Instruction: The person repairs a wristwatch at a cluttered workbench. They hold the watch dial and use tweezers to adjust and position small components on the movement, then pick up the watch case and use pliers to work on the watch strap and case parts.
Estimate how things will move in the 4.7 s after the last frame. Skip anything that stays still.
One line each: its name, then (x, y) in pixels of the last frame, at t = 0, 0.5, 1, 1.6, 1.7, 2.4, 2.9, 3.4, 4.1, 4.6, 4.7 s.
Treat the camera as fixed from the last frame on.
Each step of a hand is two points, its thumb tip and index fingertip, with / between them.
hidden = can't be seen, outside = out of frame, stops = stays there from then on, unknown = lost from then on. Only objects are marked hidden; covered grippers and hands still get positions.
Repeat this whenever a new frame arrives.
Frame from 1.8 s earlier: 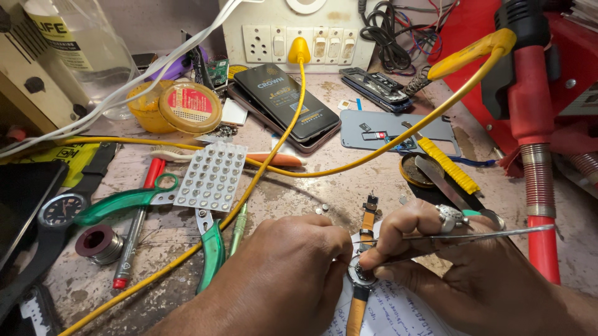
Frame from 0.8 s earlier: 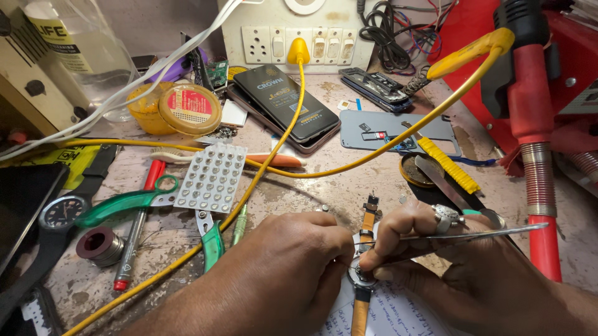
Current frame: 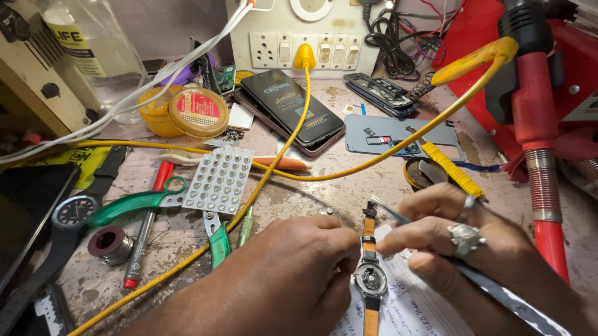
metal tweezers: (467, 272) (507, 250) (484, 228) (466, 210) (463, 210) (446, 213) (453, 188) (433, 196) (429, 197) stops
left hand: (345, 283)/(347, 273) (314, 248)/(310, 248) (310, 244)/(312, 241) (376, 253)/(374, 249) (378, 255)/(377, 249) (290, 255)/(301, 250) (357, 212)/(363, 214) (362, 216)/(367, 216) stops
right hand: (411, 257)/(392, 242) (444, 212)/(414, 198) (418, 243)/(406, 226) (403, 254)/(396, 240) (399, 251)/(392, 241) (398, 239)/(394, 224) (393, 227)/(403, 223) (390, 229)/(409, 226) (391, 230)/(411, 223) stops

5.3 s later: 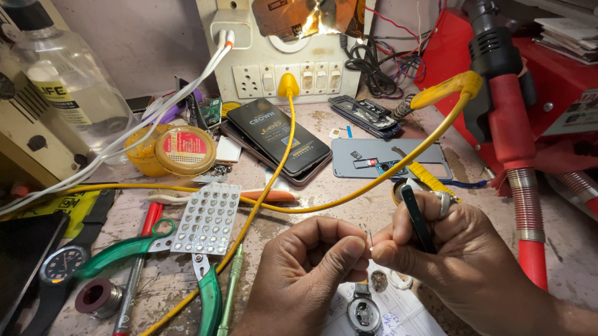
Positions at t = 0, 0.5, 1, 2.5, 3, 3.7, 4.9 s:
metal tweezers: (417, 217) (417, 217) (414, 218) (407, 222) (402, 231) (386, 220) (362, 221)
thin watch stem with crown: (370, 241) (370, 241) (370, 243) hidden (351, 254) hidden hidden
left hand: (356, 244)/(360, 242) (357, 245)/(361, 242) (356, 244)/(361, 244) (344, 268)/(344, 243) (346, 262)/(349, 255) (317, 238)/(327, 222) (146, 243)/(133, 206)
right hand: (385, 253)/(399, 240) (384, 253)/(397, 240) (383, 255)/(396, 242) (372, 256)/(365, 244) (369, 259)/(362, 245) (392, 239)/(381, 200) (381, 263)/(365, 253)

